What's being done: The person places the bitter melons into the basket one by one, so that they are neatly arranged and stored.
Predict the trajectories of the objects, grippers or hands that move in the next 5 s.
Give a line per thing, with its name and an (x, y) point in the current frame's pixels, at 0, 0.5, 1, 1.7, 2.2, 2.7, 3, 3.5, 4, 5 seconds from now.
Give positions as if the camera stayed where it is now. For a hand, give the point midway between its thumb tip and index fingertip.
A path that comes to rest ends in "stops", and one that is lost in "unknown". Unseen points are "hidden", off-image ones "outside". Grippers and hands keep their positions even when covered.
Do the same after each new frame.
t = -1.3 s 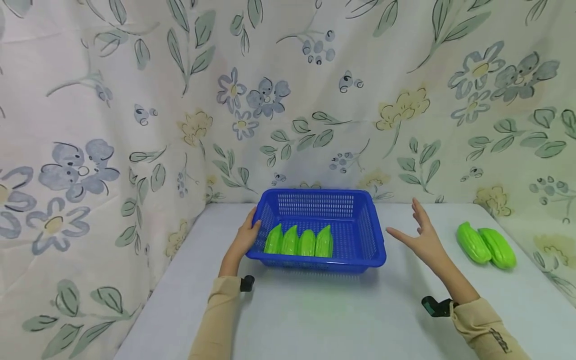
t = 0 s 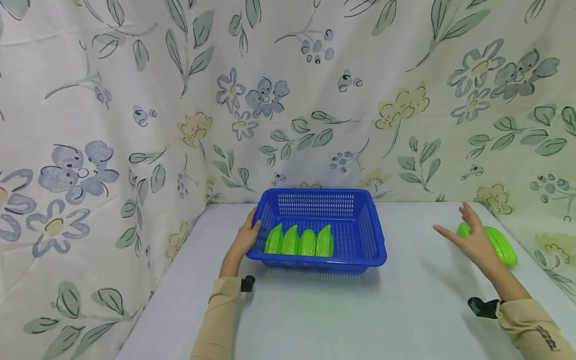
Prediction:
right hand: (455, 214) (465, 217) (471, 222) (476, 227) (474, 229) (467, 232) (471, 233) stops

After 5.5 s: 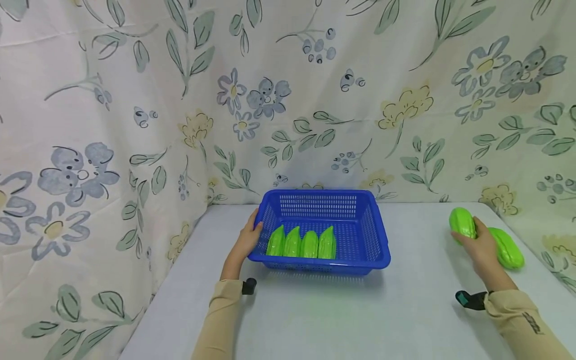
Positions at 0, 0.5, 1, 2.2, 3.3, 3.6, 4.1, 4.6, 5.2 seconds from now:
green bitter melon: (463, 226) (444, 213) (424, 204) (382, 194) (361, 195) (357, 195) (349, 198) (343, 203) (341, 213)
right hand: (471, 224) (451, 212) (430, 202) (385, 192) (362, 193) (358, 193) (349, 195) (343, 199) (342, 209)

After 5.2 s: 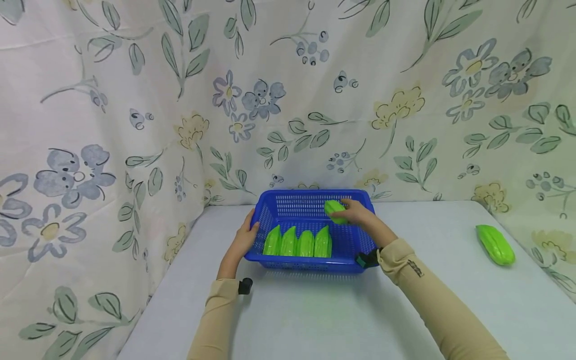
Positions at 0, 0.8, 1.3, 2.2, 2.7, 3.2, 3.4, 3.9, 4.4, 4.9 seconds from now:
green bitter melon: (336, 212) (338, 239) (343, 244) stops
right hand: (337, 208) (339, 218) (338, 219) (343, 213) (346, 209) (351, 209) (357, 209) (381, 210) (415, 212) (448, 213)

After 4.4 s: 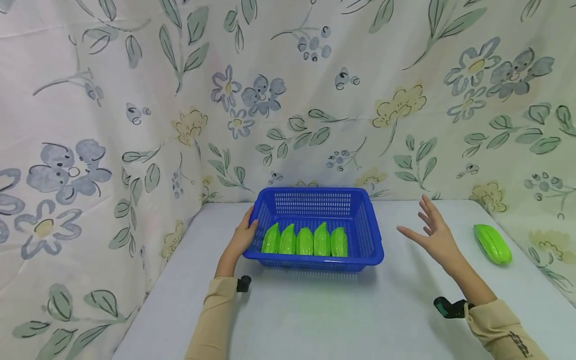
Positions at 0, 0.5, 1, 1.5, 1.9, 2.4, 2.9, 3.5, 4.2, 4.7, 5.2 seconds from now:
green bitter melon: (493, 244) (493, 244) (493, 244) (493, 244) (493, 244) (491, 244) (496, 242) (498, 244) (464, 222) (426, 211) (401, 207)
right hand: (416, 211) (448, 213) (477, 214) (497, 218) (503, 225) (504, 232) (506, 240) (511, 244) (477, 222) (437, 209) (413, 205)

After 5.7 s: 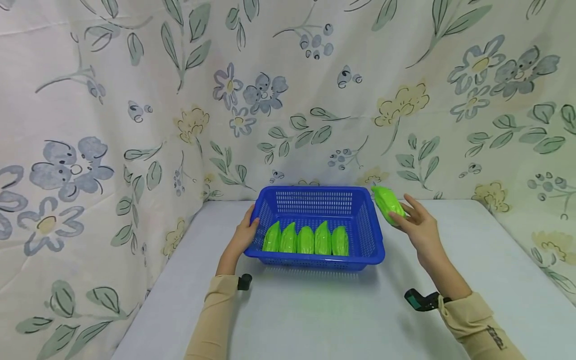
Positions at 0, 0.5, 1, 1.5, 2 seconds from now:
green bitter melon: (389, 205) (377, 206) (366, 212) (362, 218) hidden
right hand: (401, 203) (389, 203) (377, 208) (369, 210) unknown

